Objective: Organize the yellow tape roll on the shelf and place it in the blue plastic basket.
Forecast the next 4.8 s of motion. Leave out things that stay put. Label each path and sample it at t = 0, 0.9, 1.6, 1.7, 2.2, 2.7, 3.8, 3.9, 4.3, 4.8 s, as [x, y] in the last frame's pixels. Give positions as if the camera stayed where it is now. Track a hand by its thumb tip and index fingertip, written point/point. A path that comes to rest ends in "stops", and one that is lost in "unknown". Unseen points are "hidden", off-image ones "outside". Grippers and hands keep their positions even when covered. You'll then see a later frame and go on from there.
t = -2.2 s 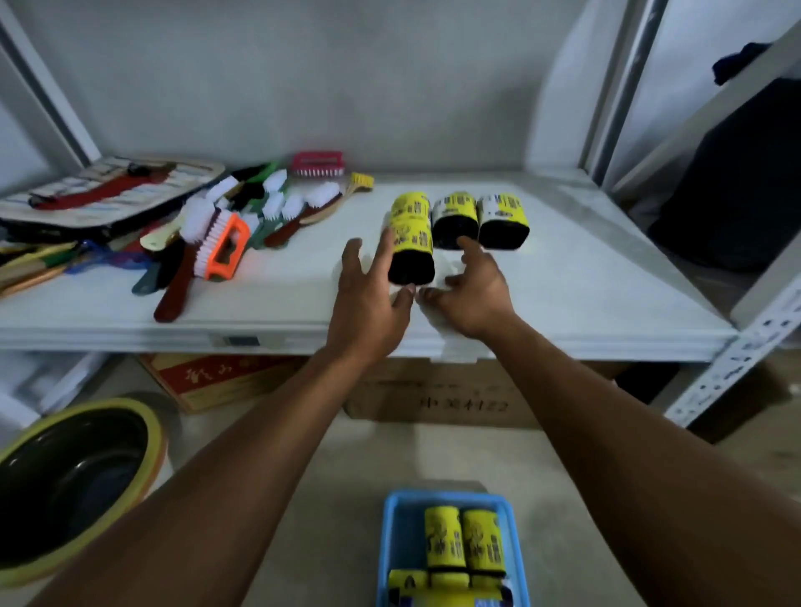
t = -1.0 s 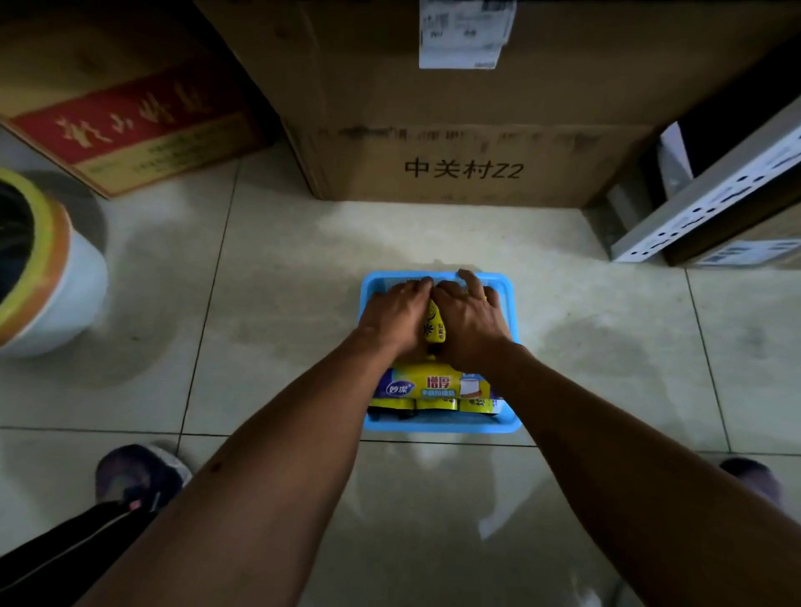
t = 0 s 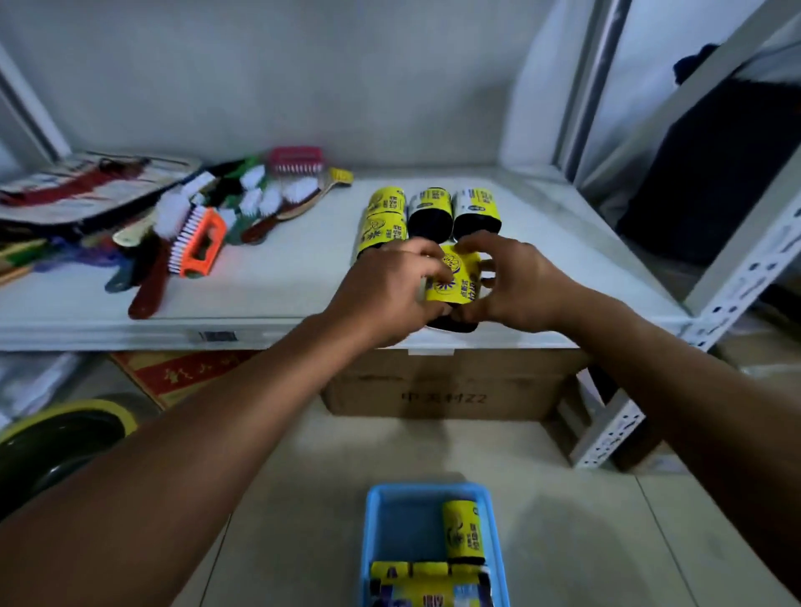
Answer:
short black bag roll with yellow label: [452, 283] [432, 244] stops
short black bag roll with yellow label: [463, 531] [463, 531] [463, 531] [463, 531] [462, 531] [459, 535] [505, 290] [515, 269] [497, 267] [482, 258]
left hand: [448, 307]/[449, 274] [367, 254]/[365, 234] [442, 481]/[441, 460] [437, 509]/[434, 495] [456, 564]/[454, 489] [461, 566]/[450, 493] [495, 324]/[508, 251] [497, 299]/[513, 246] [488, 276]/[486, 257] [434, 262]/[421, 232]
right hand: [452, 321]/[453, 252] [441, 259]/[448, 233] [484, 498]/[481, 471] [484, 535]/[480, 512] [456, 553]/[455, 492] [459, 573]/[455, 502] [509, 338]/[514, 254] [501, 313]/[519, 235] [500, 283]/[494, 251] [498, 274]/[495, 242]

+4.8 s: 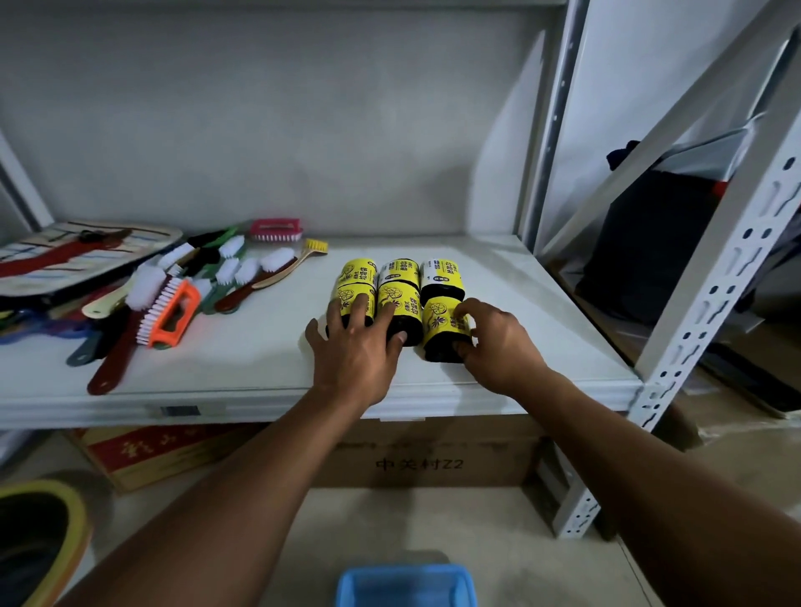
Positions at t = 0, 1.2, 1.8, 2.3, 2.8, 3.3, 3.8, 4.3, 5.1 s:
short black bag roll with yellow label: [444, 328] [442, 312] [442, 308] [442, 307] hidden hidden hidden hidden hidden
left hand: [399, 332]/[388, 303] [373, 326]/[376, 309] [375, 320]/[378, 304] [377, 315]/[373, 292] outside/[397, 583] outside outside/[377, 605] outside/[377, 603] outside
right hand: [461, 343]/[457, 312] [456, 325]/[455, 303] [453, 322]/[453, 299] [452, 325]/[460, 295] outside/[436, 582] outside outside/[436, 596] outside/[437, 603] outside

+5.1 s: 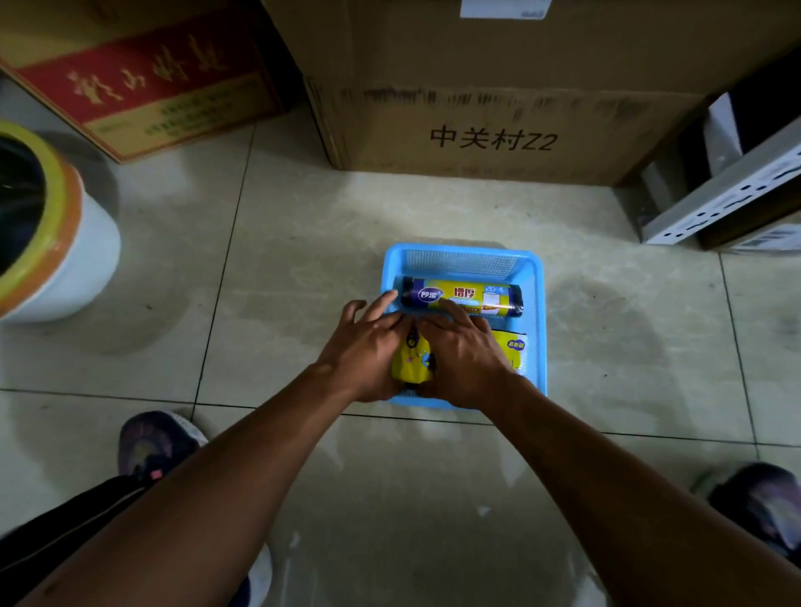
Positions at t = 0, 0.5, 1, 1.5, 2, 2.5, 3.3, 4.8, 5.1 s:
short yellow bag roll with purple logo: [412, 358] [420, 341] [465, 197] outside outside outside hidden outside outside
short black bag roll with yellow label: [468, 359] [468, 359] [468, 359] [468, 359] [468, 359] [468, 359] [468, 359] [546, 191] outside
left hand: [411, 384]/[413, 323] [412, 377]/[417, 291] [494, 245]/[489, 0] unknown
right hand: [415, 393]/[417, 321] [425, 381]/[423, 298] [501, 242]/[477, 50] unknown

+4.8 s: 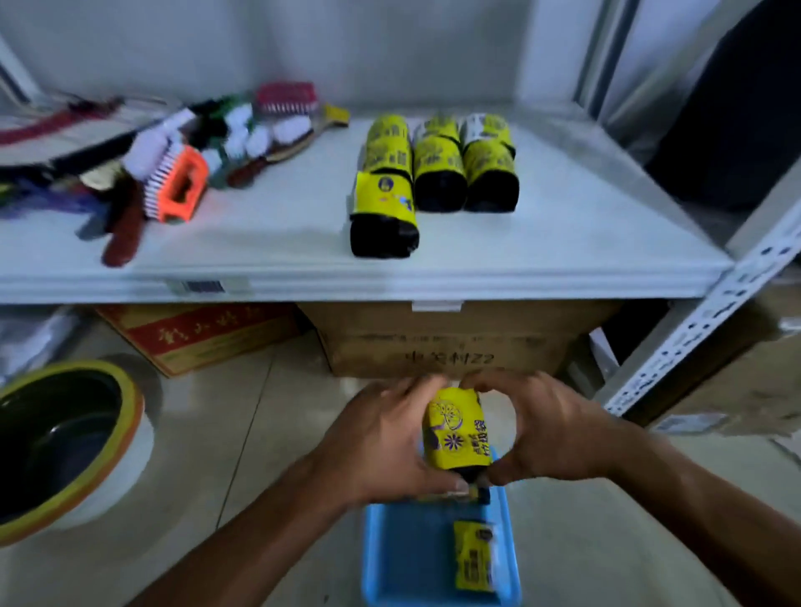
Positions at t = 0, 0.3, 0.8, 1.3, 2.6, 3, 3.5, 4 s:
short black bag roll with yellow label: [457, 432] [463, 247] [446, 214] [441, 213] hidden [438, 215] stops
short bag roll with yellow and white label: [474, 556] [474, 556] hidden hidden [472, 564] [475, 533] [533, 337] [508, 208]
left hand: [465, 489]/[453, 389] [470, 304]/[464, 198] [452, 240]/[447, 170] [444, 225]/[439, 177] [482, 588]/[468, 509] [469, 564]/[458, 505] [530, 373]/[532, 268] [512, 235]/[503, 162]
right hand: [486, 484]/[461, 388] [495, 306]/[480, 210] [464, 242]/[461, 188] [460, 227]/[450, 198] [471, 587]/[469, 510] [489, 575]/[477, 494] [548, 377]/[555, 275] [517, 242]/[519, 173]

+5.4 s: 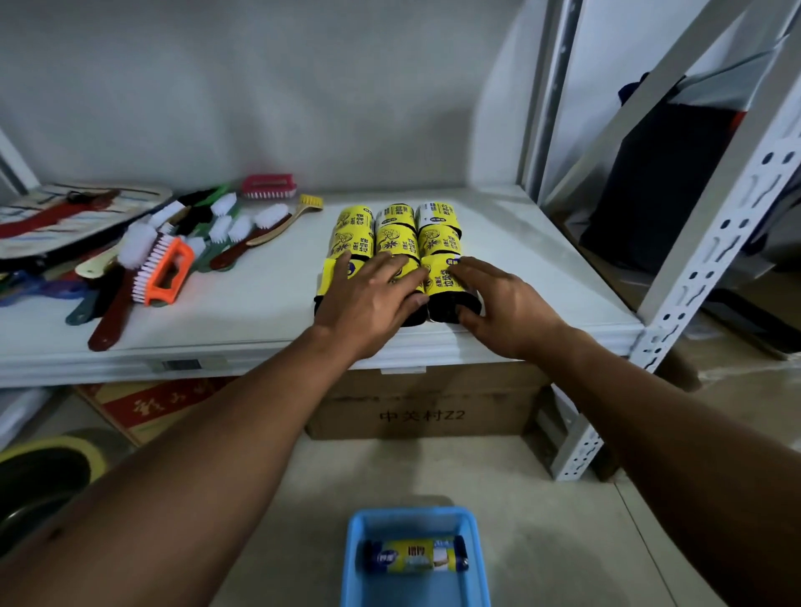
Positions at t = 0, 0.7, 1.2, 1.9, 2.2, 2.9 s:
long yellow and purple bag roll: [416, 554] [416, 554] [409, 556] [437, 553] [532, 398] [513, 258]
left hand: [421, 294]/[420, 272] [396, 536]/[393, 526] [396, 540]/[396, 565] [437, 518]/[426, 534] [543, 368]/[503, 292] [508, 238]/[492, 234]
right hand: [461, 310]/[453, 265] [440, 578]/[436, 547] [436, 596]/[435, 540] outside/[453, 578] [499, 464]/[543, 419] [496, 270]/[524, 270]

